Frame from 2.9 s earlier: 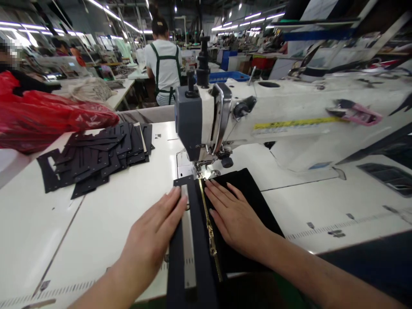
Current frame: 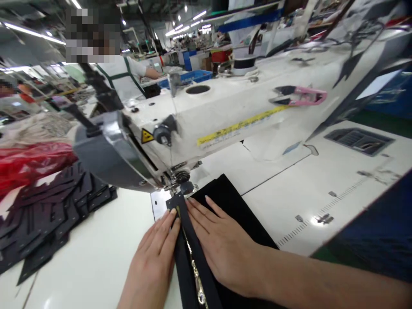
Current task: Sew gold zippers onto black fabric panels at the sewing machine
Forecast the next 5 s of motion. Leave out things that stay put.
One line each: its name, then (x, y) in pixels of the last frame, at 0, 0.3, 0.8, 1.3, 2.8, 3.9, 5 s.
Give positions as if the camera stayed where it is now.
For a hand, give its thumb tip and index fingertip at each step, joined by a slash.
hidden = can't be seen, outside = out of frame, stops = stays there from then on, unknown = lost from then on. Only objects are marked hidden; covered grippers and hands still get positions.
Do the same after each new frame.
black slotted zipper trim strip: (191, 256) (191, 247) (188, 239) (189, 237) (188, 241) (186, 224) (179, 205)
black fabric panel with gold zipper: (227, 240) (221, 229) (215, 218) (216, 218) (217, 219) (218, 209) (209, 193)
left hand: (169, 245)/(182, 223) (168, 231)/(181, 212) (172, 226)/(181, 207) (174, 224)/(182, 206) (173, 220)/(182, 206) (175, 226)/(183, 216) (169, 221)/(180, 202)
right hand: (195, 243)/(180, 214) (199, 228)/(177, 209) (199, 221)/(177, 205) (198, 221)/(178, 205) (207, 271)/(194, 263) (211, 278)/(199, 277) (191, 234)/(182, 228)

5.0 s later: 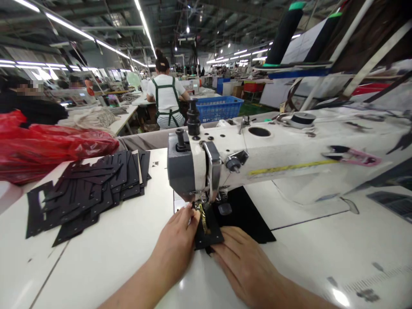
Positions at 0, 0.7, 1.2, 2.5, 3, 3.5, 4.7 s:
black fabric panel with gold zipper: (237, 216) (234, 217) (235, 214) (236, 207) (235, 205) (233, 204) (234, 199)
left hand: (191, 230)/(204, 215) (196, 236)/(208, 227) (198, 236)/(209, 226) (199, 224)/(206, 218) (197, 225)/(204, 218) (197, 222)/(203, 219) (196, 215)/(198, 216)
right hand: (217, 251)/(207, 242) (210, 213)/(209, 215) unknown

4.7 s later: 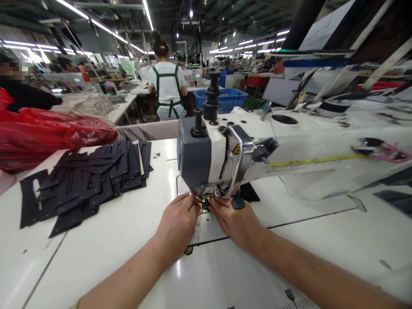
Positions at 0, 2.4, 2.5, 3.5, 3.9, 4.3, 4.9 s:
black slotted zipper trim strip: (205, 206) (238, 206) (237, 207) (240, 198) (239, 199) (239, 193) (238, 192)
black fabric panel with gold zipper: (241, 194) (245, 234) (241, 235) (245, 235) (245, 234) (244, 231) (241, 230)
left hand: (201, 210)/(202, 211) (208, 229)/(211, 223) (199, 220)/(203, 214) (200, 218)/(205, 216) (200, 216)/(204, 215) (197, 212)/(203, 211) (196, 208)/(201, 209)

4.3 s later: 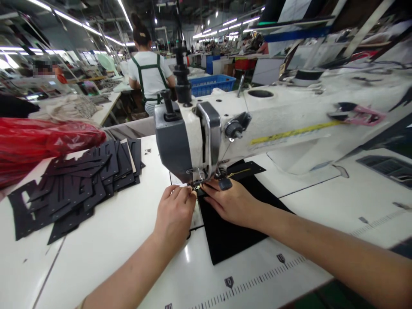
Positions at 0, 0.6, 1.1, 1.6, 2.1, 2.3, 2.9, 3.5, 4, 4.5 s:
black slotted zipper trim strip: (230, 176) (228, 176) (227, 176) (213, 240) (218, 202) (220, 204) (221, 194) (212, 236) (218, 234) (217, 236)
black fabric panel with gold zipper: (237, 210) (234, 209) (234, 209) (221, 245) (226, 238) (227, 242) (243, 222) (245, 232) (249, 225) (247, 228)
left hand: (191, 199)/(197, 198) (190, 196)/(195, 197) (188, 196)/(193, 196) (187, 222)/(194, 212) (210, 215)/(213, 205) (211, 206)/(213, 205) (201, 201)/(207, 201) (198, 240)/(212, 233) (200, 213)/(203, 215) (199, 216)/(204, 212)
right hand: (207, 197)/(203, 192) (207, 195)/(202, 192) (211, 200)/(208, 183) (242, 293)/(217, 267) (239, 212)/(231, 202) (240, 220)/(230, 206) (199, 296)/(182, 280) (242, 170)/(229, 169) (238, 173)/(230, 163) (237, 170)/(237, 179)

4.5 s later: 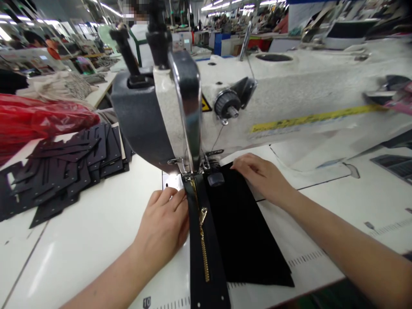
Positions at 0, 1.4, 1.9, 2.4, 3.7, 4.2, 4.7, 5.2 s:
black slotted zipper trim strip: (203, 233) (203, 230) (204, 227) (197, 221) (199, 217) (196, 204) (194, 195) (195, 196)
black fabric panel with gold zipper: (237, 227) (237, 222) (237, 224) (235, 218) (232, 203) (227, 195) (224, 189) (225, 188)
left hand: (186, 211)/(193, 207) (185, 210)/(193, 197) (183, 209)/(192, 194) (185, 218)/(195, 208) (185, 217)/(195, 210) (184, 203)/(193, 195) (182, 196)/(191, 190) (184, 207)/(195, 199)
right hand: (233, 164)/(233, 173) (200, 198)/(194, 184) (200, 197)/(189, 186) (210, 283)/(196, 255) (204, 215)/(193, 194) (200, 199)/(191, 189) (196, 186)/(191, 186) (195, 173)/(195, 179)

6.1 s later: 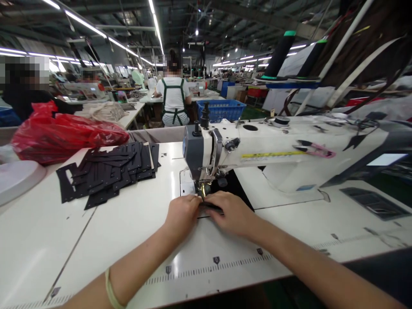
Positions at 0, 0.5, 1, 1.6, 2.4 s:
black fabric panel with gold zipper: (229, 192) (229, 191) (228, 187) (227, 187) (224, 184)
left hand: (199, 204)/(201, 203) (200, 205)/(205, 205) (200, 196)/(205, 196) (200, 203)/(204, 202) (200, 194)/(203, 195)
right hand: (209, 208)/(203, 204) (211, 209)/(202, 204) (208, 199)/(200, 194) (209, 202)/(205, 192) (209, 190)/(203, 189)

